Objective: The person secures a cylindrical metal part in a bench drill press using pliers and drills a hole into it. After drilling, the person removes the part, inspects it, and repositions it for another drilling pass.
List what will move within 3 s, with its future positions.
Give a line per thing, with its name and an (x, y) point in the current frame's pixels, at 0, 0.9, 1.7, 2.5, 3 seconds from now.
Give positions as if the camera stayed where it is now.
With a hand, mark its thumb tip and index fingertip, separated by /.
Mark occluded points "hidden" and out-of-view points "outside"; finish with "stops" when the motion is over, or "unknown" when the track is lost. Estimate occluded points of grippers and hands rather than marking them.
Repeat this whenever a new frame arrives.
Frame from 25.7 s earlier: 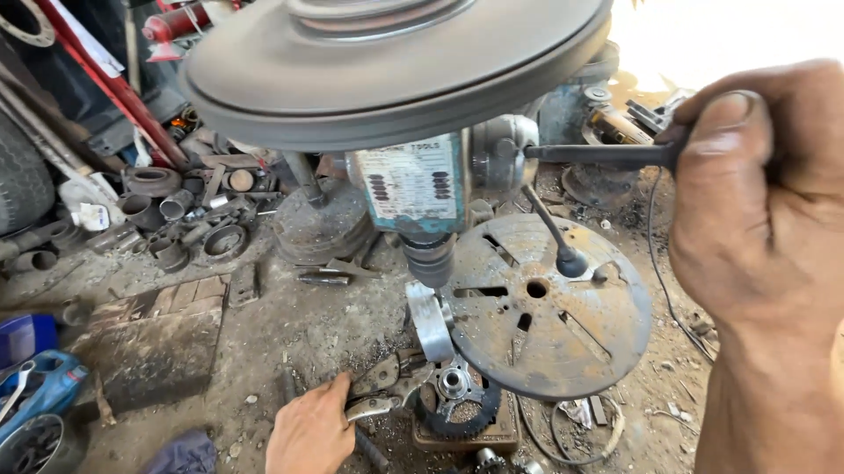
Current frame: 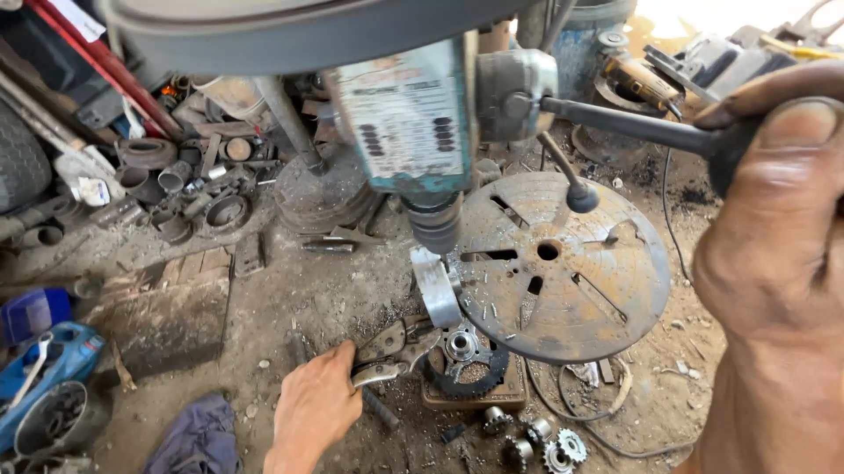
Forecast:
drill press feed handle with black knobs: (600, 118) (598, 104) (582, 119) stops
right hand: (812, 132)/(737, 106) (691, 142)/(639, 91) (643, 150)/(637, 153) (648, 149)/(626, 145) (648, 150)/(639, 164)

